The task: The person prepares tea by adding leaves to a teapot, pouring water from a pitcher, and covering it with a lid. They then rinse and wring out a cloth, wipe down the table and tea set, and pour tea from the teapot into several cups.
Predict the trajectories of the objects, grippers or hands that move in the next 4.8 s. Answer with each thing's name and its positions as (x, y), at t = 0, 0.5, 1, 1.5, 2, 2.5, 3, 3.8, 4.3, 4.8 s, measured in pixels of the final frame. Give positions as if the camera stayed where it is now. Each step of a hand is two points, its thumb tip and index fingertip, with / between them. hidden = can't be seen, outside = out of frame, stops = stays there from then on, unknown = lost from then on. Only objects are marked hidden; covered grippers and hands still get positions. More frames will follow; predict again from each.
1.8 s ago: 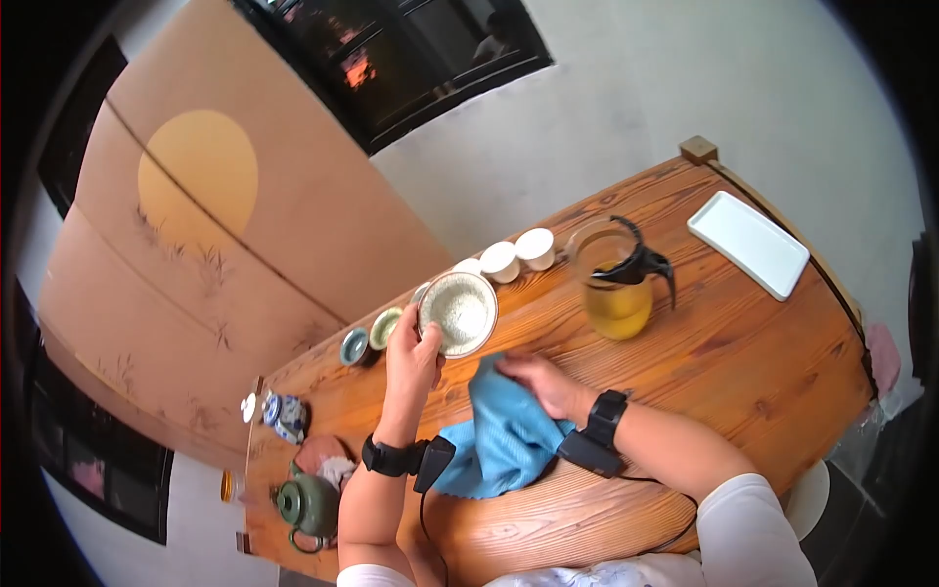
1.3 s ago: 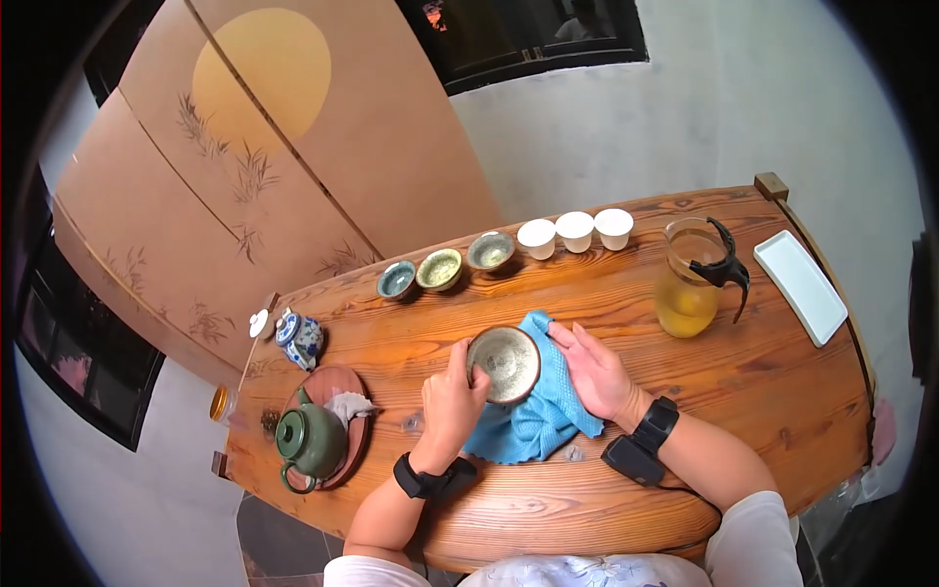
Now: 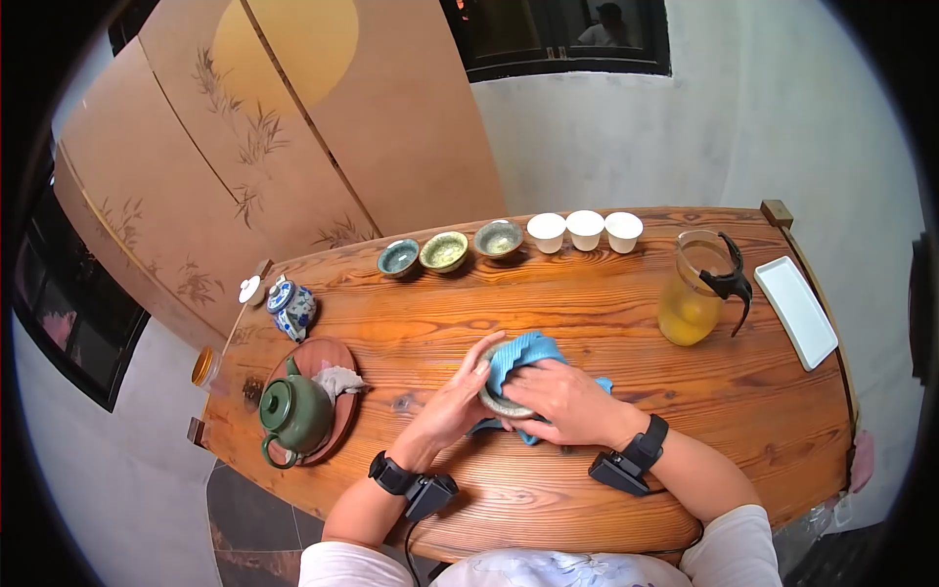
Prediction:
blue cloth: (528, 357) (543, 384) (515, 366) (504, 392) (505, 389) (530, 419) (521, 429) (515, 448) (523, 433) (524, 422)
cream ceramic tea bowl: (508, 382) (506, 393) (512, 413) (503, 415) (491, 404) (505, 397) (493, 400) (494, 393) (494, 395) (489, 404)
left hand: (487, 362)/(504, 337) (491, 391)/(493, 352) (507, 420)/(510, 368) (488, 424)/(487, 397) (485, 407)/(484, 384) (501, 404)/(489, 386) (484, 400)/(479, 384) (498, 399)/(496, 383) (495, 400)/(501, 387) (484, 399)/(478, 377)
right hand: (518, 426)/(509, 394) (538, 369)/(526, 356) (518, 388)/(521, 362) (544, 393)/(515, 369) (521, 397)/(514, 366) (525, 387)/(519, 375) (512, 396)/(505, 377) (510, 400)/(504, 391) (513, 397)/(504, 389) (507, 412)/(507, 389)

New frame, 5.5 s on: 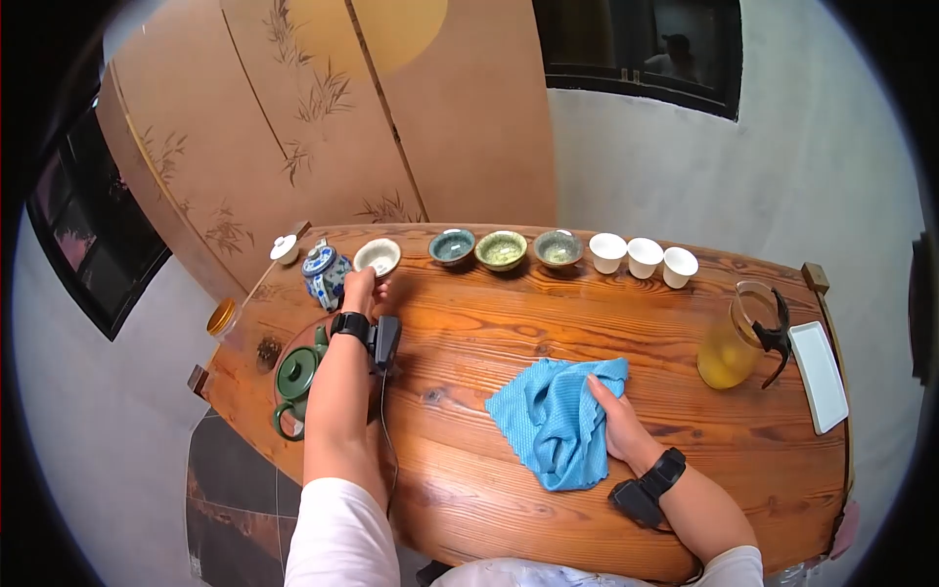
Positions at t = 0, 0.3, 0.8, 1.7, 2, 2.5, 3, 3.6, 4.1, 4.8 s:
blue cloth: (558, 420) (557, 417) (557, 414) (558, 417) (560, 416) (571, 397) (556, 400) (566, 405) (603, 389) (586, 406)
cream ceramic tea bowl: (377, 258) (386, 254) (404, 249) stops
teal ceramic tea bowl: (452, 247) (452, 247) (452, 247) (452, 247) (452, 248) (509, 364) (527, 403) (537, 432) (532, 399) (709, 297)
left hand: (372, 270)/(380, 267) (379, 264)/(385, 258) (397, 253)/(402, 252) (432, 245)/(420, 262) (436, 256)/(441, 259) (488, 359)/(497, 348) (527, 397)/(530, 387) (531, 413)/(536, 400) (506, 388)/(514, 381) (675, 277)/(670, 274)
right hand: (591, 377)/(569, 374) (596, 371)/(563, 370) (590, 378)/(564, 375) (586, 381)/(562, 378) (587, 380)/(563, 379) (582, 404)/(568, 379) (531, 461)/(526, 426) (562, 433)/(559, 406) (634, 347)/(610, 343) (602, 368)/(572, 376)

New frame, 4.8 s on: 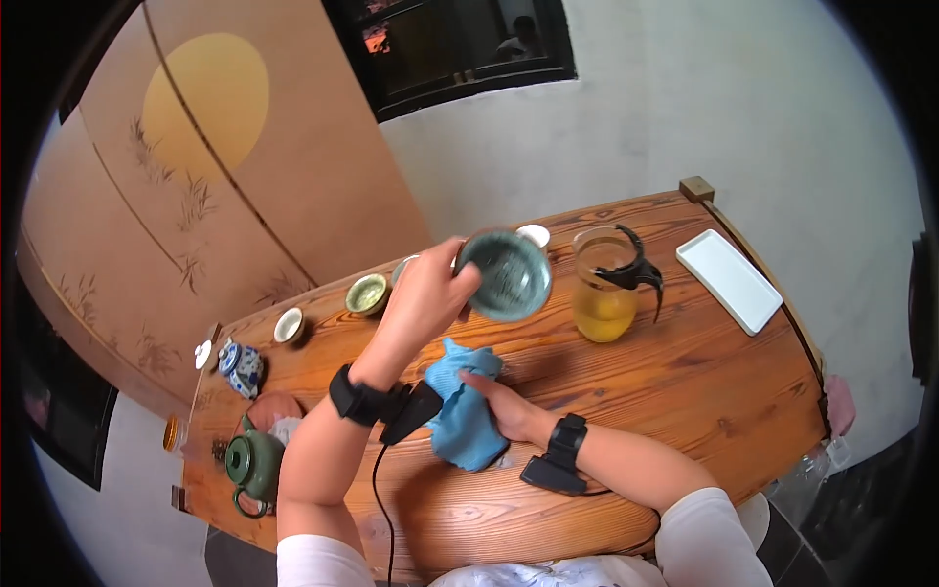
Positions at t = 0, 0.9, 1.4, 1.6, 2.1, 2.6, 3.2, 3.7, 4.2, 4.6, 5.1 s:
blue cloth: (464, 408) (465, 388) (434, 406) (424, 406) (435, 425) (445, 428) (447, 414) (463, 428) (437, 422) (448, 414) (442, 456)
teal ceramic tea bowl: (503, 274) (409, 358) (430, 426) (439, 440) (443, 453) (436, 440) (439, 429) (436, 411) (412, 421) (418, 420) (382, 382)
left hand: (469, 269)/(473, 266) (382, 362)/(376, 351) (413, 427)/(416, 406) (421, 434)/(415, 412) (421, 443)/(414, 428) (418, 440)/(409, 411) (415, 444)/(403, 411) (415, 423)/(420, 408) (410, 430)/(403, 417) (402, 434)/(387, 406) (370, 388)/(381, 399)
right hand: (462, 371)/(443, 386) (484, 342)/(456, 347) (443, 433)/(436, 417) (443, 426)/(435, 417) (447, 426)/(433, 398) (452, 422)/(433, 397) (455, 425)/(437, 404) (448, 427)/(442, 420) (449, 412)/(430, 388) (453, 425)/(434, 383) (432, 459)/(425, 446)

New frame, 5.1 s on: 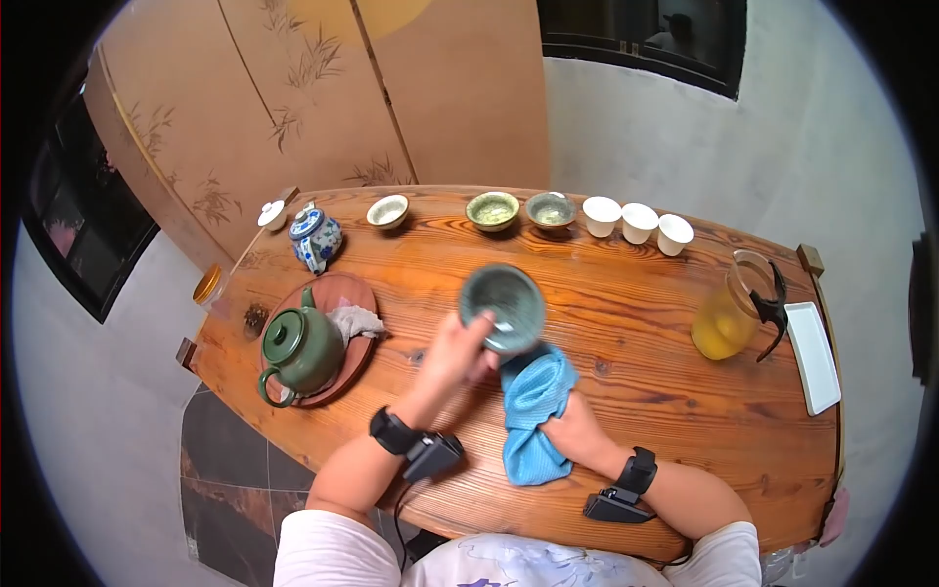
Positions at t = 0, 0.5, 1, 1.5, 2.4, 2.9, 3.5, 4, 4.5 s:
blue cloth: (536, 411) (549, 385) (549, 388) (547, 390) (553, 392) (556, 394) (607, 357) (581, 381) (596, 363)
teal ceramic tea bowl: (502, 308) (373, 248) stops
yellow-green ceramic tea bowl: (493, 211) (493, 211) (493, 211) (493, 211) (663, 178) (790, 261) (544, 293) (560, 365) (562, 344)
left hand: (491, 311)/(496, 326) (364, 256)/(367, 260) (361, 255)/(366, 257) (415, 208)/(398, 212) (636, 173)/(640, 180) (768, 235)/(788, 224) (511, 288)/(510, 261) (545, 370)/(559, 346) (542, 357)/(541, 336)
right hand: (525, 410)/(520, 393) (548, 381)/(540, 364) (550, 378)/(540, 362) (549, 381)/(537, 363) (555, 382)/(539, 357) (558, 374)/(541, 363) (622, 324)/(587, 324) (587, 367)/(578, 355) (601, 355)/(597, 337)

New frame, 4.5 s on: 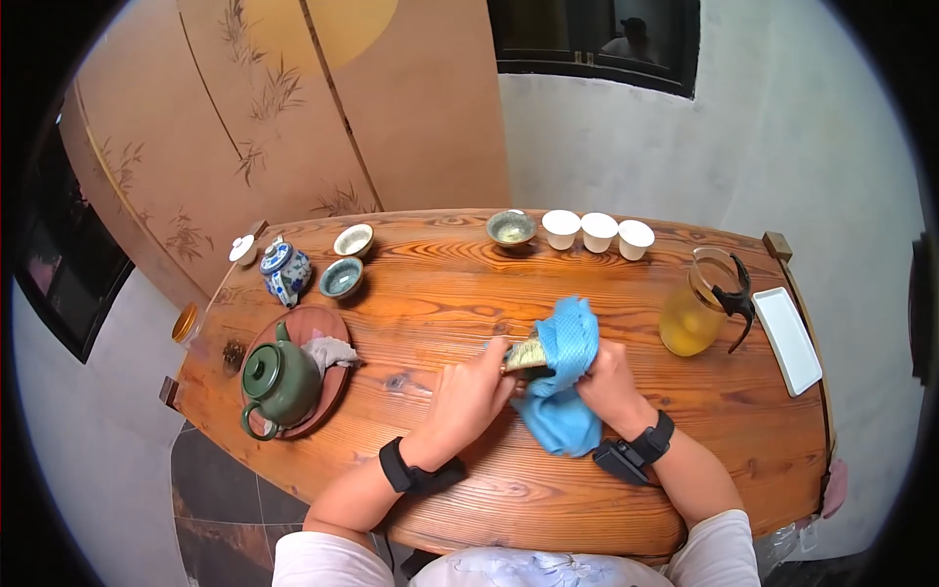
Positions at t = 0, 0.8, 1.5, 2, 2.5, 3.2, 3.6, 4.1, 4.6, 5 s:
blue cloth: (563, 373) (559, 381) (526, 410) (548, 388) (545, 393) (542, 394) (545, 398) (569, 389) (571, 382) (566, 388)
yellow-green ceramic tea bowl: (528, 358) (531, 355) (390, 296) (367, 300) stops
gray ceramic tea bowl: (511, 229) (511, 229) (511, 229) (511, 229) (511, 229) (548, 190) (722, 226) (632, 228) (556, 349) (550, 339)
left hand: (509, 372)/(506, 353) (509, 368)/(506, 346) (372, 302)/(373, 295) (355, 304)/(354, 307) (445, 247)/(428, 251) (529, 192)/(526, 194) (705, 205)/(719, 188) (608, 218)/(609, 192) (533, 369)/(545, 338) (530, 351)/(521, 331)
right hand: (568, 365)/(562, 348) (542, 374)/(546, 339) (514, 396)/(508, 384) (550, 357)/(542, 349) (540, 370)/(532, 354) (539, 373)/(531, 369) (540, 372)/(531, 365) (566, 376)/(548, 358) (561, 358)/(559, 343) (549, 361)/(553, 344)

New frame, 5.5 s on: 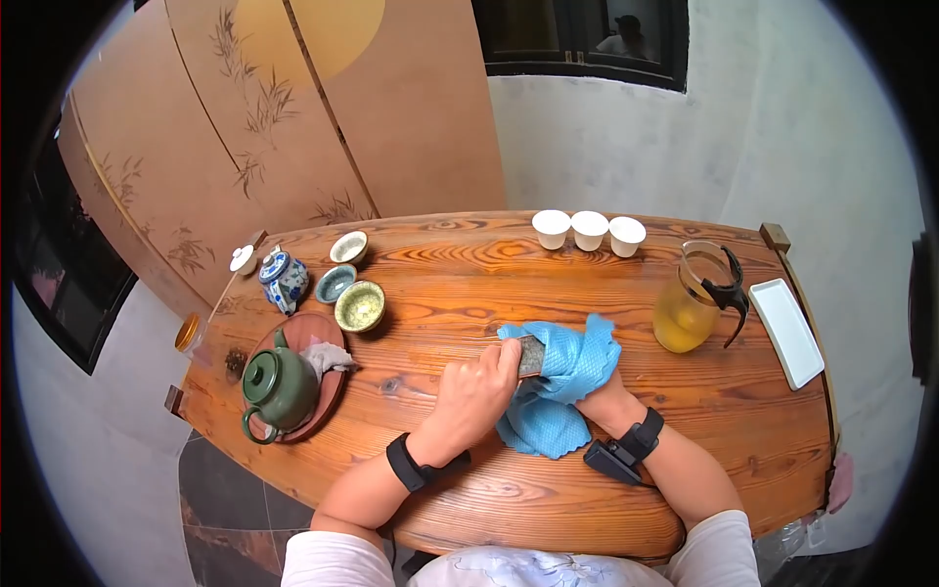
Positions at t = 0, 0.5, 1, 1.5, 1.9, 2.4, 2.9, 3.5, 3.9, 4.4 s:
blue cloth: (559, 384) (552, 386) (543, 398) (541, 395) (538, 399) (562, 396) (570, 401) (568, 400) (577, 398) (605, 390)
gray ceramic tea bowl: (528, 358) (522, 353) (527, 338) (418, 244) stops
small white cup: (550, 227) (550, 227) (550, 227) (550, 227) (550, 227) (550, 227) (542, 226) (717, 213) (702, 235) (572, 370)
left hand: (507, 369)/(511, 348) (505, 360)/(502, 342) (508, 326)/(500, 310) (408, 255)/(415, 253) (402, 248)/(406, 256) (520, 211)/(501, 220) (529, 226)/(531, 230) (697, 209)/(715, 190) (676, 221)/(692, 197) (571, 393)/(583, 350)
right hand: (540, 372)/(539, 351) (537, 375)/(539, 351) (530, 372)/(529, 362) (535, 387)/(527, 375) (530, 396)/(523, 383) (565, 386)/(555, 376) (577, 394)/(566, 380) (570, 381)/(558, 373) (590, 387)/(583, 368) (565, 386)/(568, 355)

